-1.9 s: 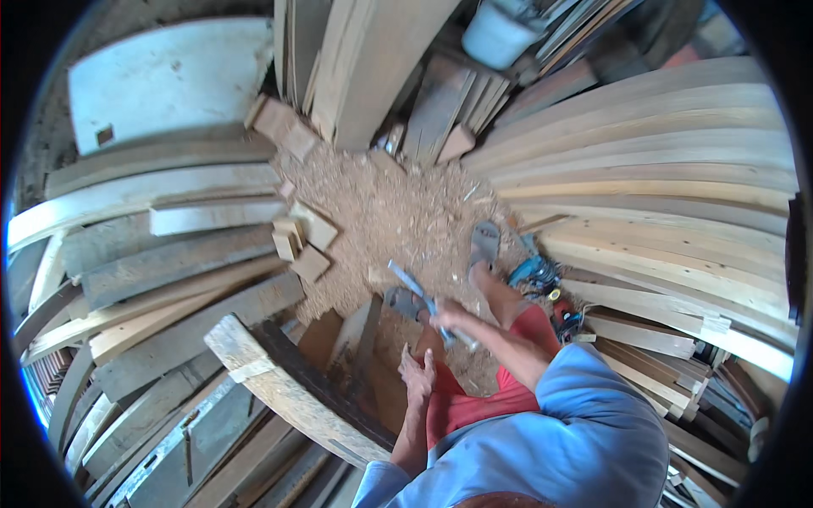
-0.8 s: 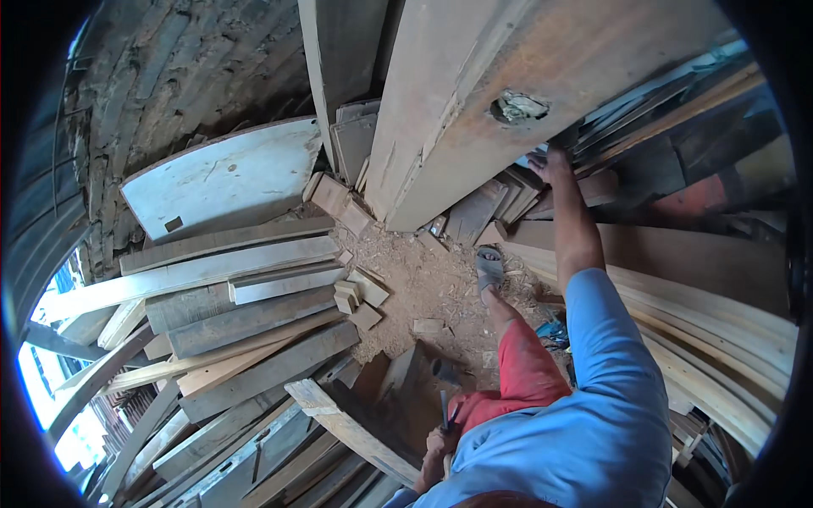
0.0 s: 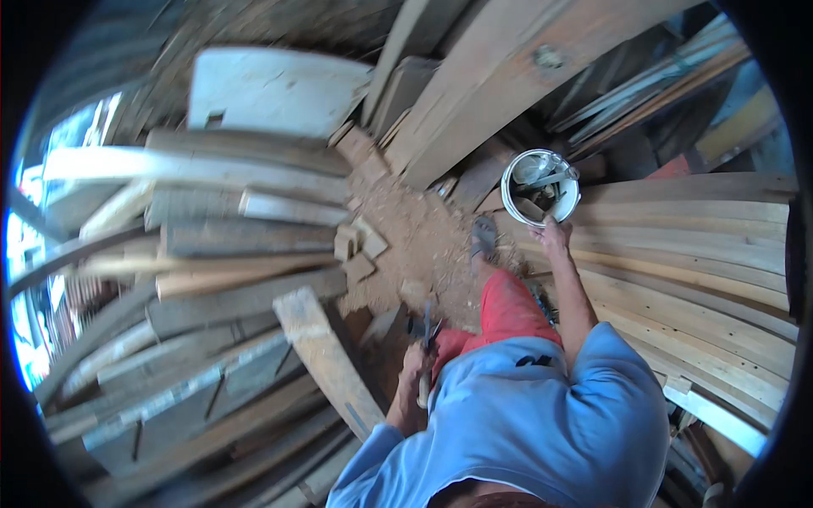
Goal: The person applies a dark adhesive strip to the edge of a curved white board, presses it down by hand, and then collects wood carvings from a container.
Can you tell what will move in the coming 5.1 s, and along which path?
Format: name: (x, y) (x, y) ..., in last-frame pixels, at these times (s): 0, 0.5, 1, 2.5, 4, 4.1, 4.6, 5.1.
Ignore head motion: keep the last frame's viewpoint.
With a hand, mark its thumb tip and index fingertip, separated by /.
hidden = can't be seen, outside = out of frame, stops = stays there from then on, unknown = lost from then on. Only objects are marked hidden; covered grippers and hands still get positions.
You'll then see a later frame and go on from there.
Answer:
white plastic bucket: (540, 188) (368, 368) (328, 403) (320, 420) stops
bunch of chisels: (426, 356) (363, 425) (362, 448) (350, 460) (339, 456) (338, 454) (343, 472) (342, 465)
left hand: (437, 346)/(434, 346) (364, 410)/(365, 407) (355, 431)/(364, 428) (338, 444)/(344, 436) (311, 425)/(314, 410) (325, 412)/(319, 401) (354, 404)/(353, 394) (340, 412)/(338, 408)
right hand: (547, 212)/(546, 214) (402, 359)/(404, 358) (351, 388)/(355, 377) (343, 408)/(339, 403) (353, 457)/(353, 439) (352, 455)/(356, 436) (348, 461)/(358, 457) (337, 440)/(342, 449)

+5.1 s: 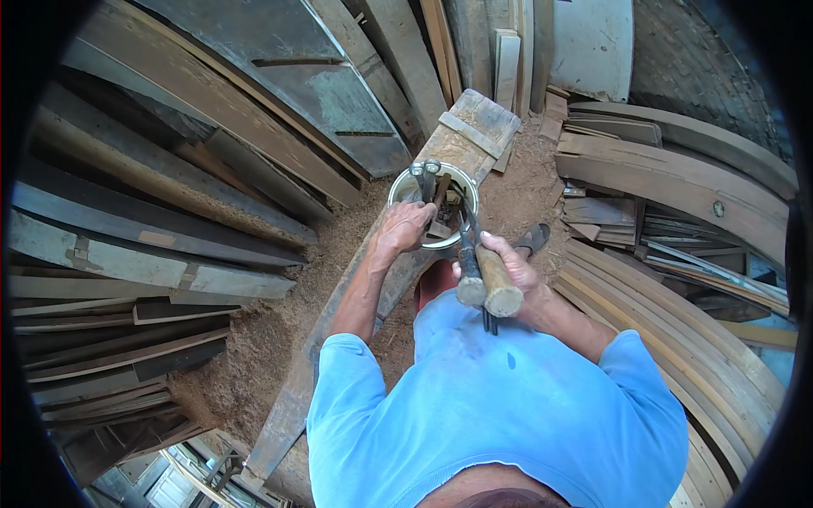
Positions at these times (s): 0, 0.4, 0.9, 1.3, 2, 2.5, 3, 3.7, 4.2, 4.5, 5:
bunch of chisels: (481, 263) (460, 256) (444, 180) (437, 176) (451, 176) stops
thin black hand tool: (489, 317) (462, 302) (489, 244) (516, 211) (503, 186) (453, 202) (425, 222) (416, 225) hidden hidden hidden
left hand: (423, 224)/(425, 219) (438, 259)/(462, 225) (448, 209)/(443, 195) (442, 200)/(420, 176) (427, 198)/(405, 162) (401, 227)/(392, 211) (407, 238)/(398, 222) (400, 237)/(390, 220) (390, 246)/(381, 235) (351, 285)/(335, 285) (387, 279)/(359, 275)
right hand: (485, 233)/(465, 250) (474, 224)/(445, 237) (483, 200)/(463, 220) (504, 209)/(499, 205) (491, 179)/(487, 168) (459, 208)/(444, 200) (428, 227)/(424, 221) (425, 238)/(419, 219) (485, 210)/(487, 196) (483, 209)/(495, 192) (476, 210)/(469, 211)

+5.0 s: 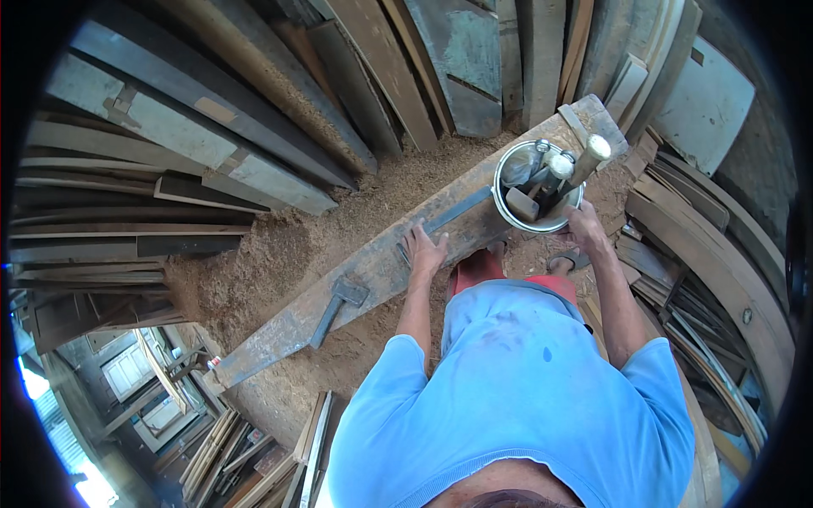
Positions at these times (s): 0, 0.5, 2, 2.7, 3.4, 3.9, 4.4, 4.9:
white plastic bucket: (537, 185) (537, 185) (537, 185) (537, 185) (537, 185) (534, 187) (541, 189) (586, 234)
dark metal hammer: (338, 306) (335, 308) (574, 291) (592, 272) (580, 290) (582, 279) stops
left hand: (446, 236)/(417, 220) (347, 279)/(331, 296) (607, 282)/(607, 295) (609, 306)/(611, 300) (483, 168)/(476, 155) (503, 195)/(489, 179) (500, 201)/(504, 189) (549, 231)/(546, 202)
right hand: (565, 209)/(556, 206) (561, 203)/(557, 208) (564, 331)/(571, 327) (586, 315)/(584, 313) (588, 323)/(588, 324) (587, 255)/(580, 255) (543, 210)/(538, 201) (569, 252)/(562, 248)

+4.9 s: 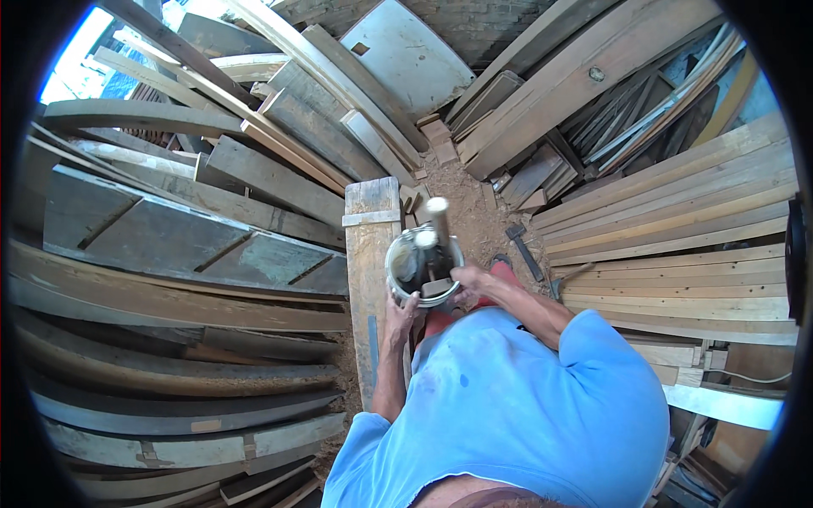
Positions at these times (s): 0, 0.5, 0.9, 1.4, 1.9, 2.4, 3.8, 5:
white plastic bucket: (424, 267) (547, 191) (591, 149) (582, 151) (580, 160) (583, 150) (583, 150) hidden
left hand: (415, 294)/(398, 280) (396, 267)/(369, 260) (409, 268)/(369, 274) (394, 287)/(367, 294) (396, 283)/(370, 292) (403, 274)/(372, 283) (452, 371)/(433, 369) (451, 498)/(425, 484)
right hand: (452, 277)/(448, 280) (551, 217)/(544, 217) (591, 172)/(586, 171) (590, 160)/(588, 162) (590, 167)/(588, 174) (577, 190)/(576, 194) (453, 370)/(457, 367) (478, 498)/(441, 498)

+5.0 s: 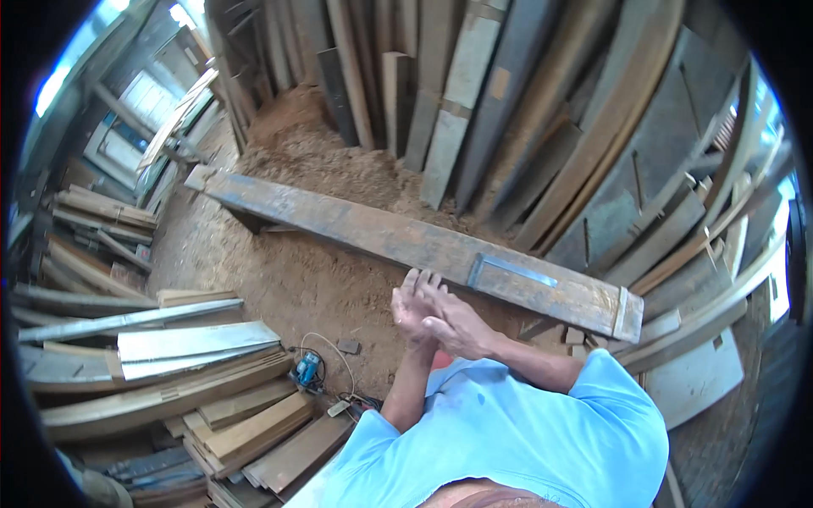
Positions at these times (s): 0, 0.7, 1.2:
left hand: (390, 290)/(412, 270) (281, 306)/(289, 283) (274, 321)/(283, 305)
right hand: (424, 327)/(424, 287) (302, 310)/(298, 262) (296, 270)/(295, 248)

